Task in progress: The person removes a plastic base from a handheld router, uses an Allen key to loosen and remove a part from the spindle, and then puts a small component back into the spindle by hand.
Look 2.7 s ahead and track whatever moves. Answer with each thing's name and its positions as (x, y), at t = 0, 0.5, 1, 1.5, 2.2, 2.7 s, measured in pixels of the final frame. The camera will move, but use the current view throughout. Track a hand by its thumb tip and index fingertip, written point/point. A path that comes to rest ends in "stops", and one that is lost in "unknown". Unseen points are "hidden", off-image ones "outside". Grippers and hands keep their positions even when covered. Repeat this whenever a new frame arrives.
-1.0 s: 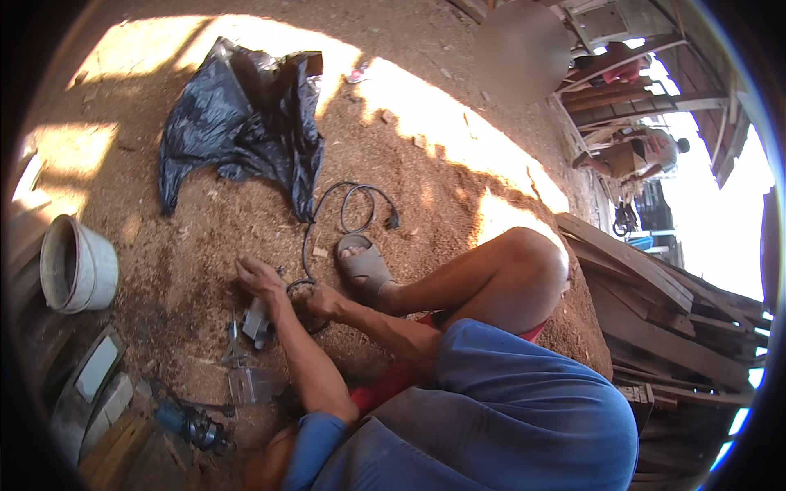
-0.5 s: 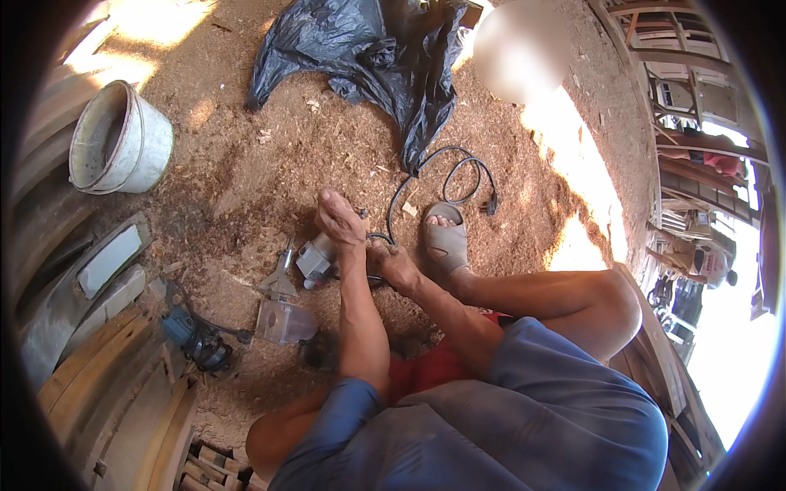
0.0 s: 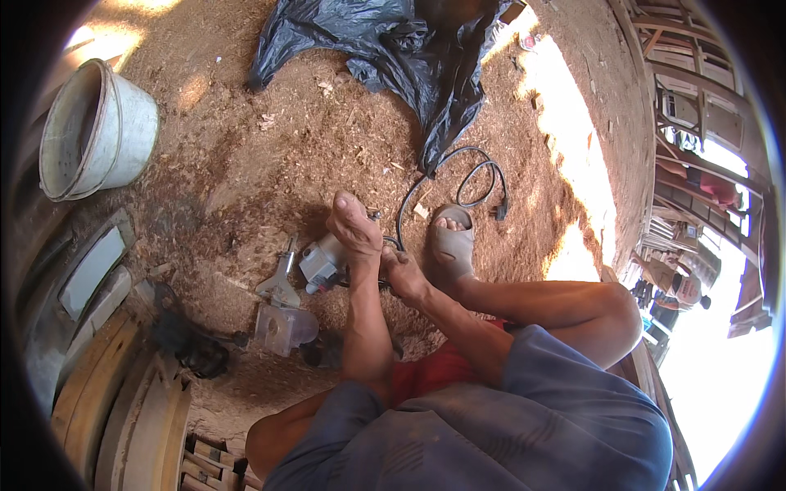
silver handheld router: (328, 257) (327, 256) (327, 254) (325, 252) (321, 247) (312, 247)
thin metal Allen key: hidden hidden (382, 230) (377, 230) (375, 222) (367, 223)
left hand: (340, 200)/(355, 211) (340, 197)/(355, 209) (313, 178)/(335, 196) (316, 172)/(333, 195) (317, 167)/(335, 187) (310, 166)/(328, 175)
right hand: (383, 247)/(372, 263) (386, 246)/(378, 264) (396, 244)/(396, 255) (391, 242)/(388, 255) (386, 231)/(383, 242) (381, 234)/(380, 239)

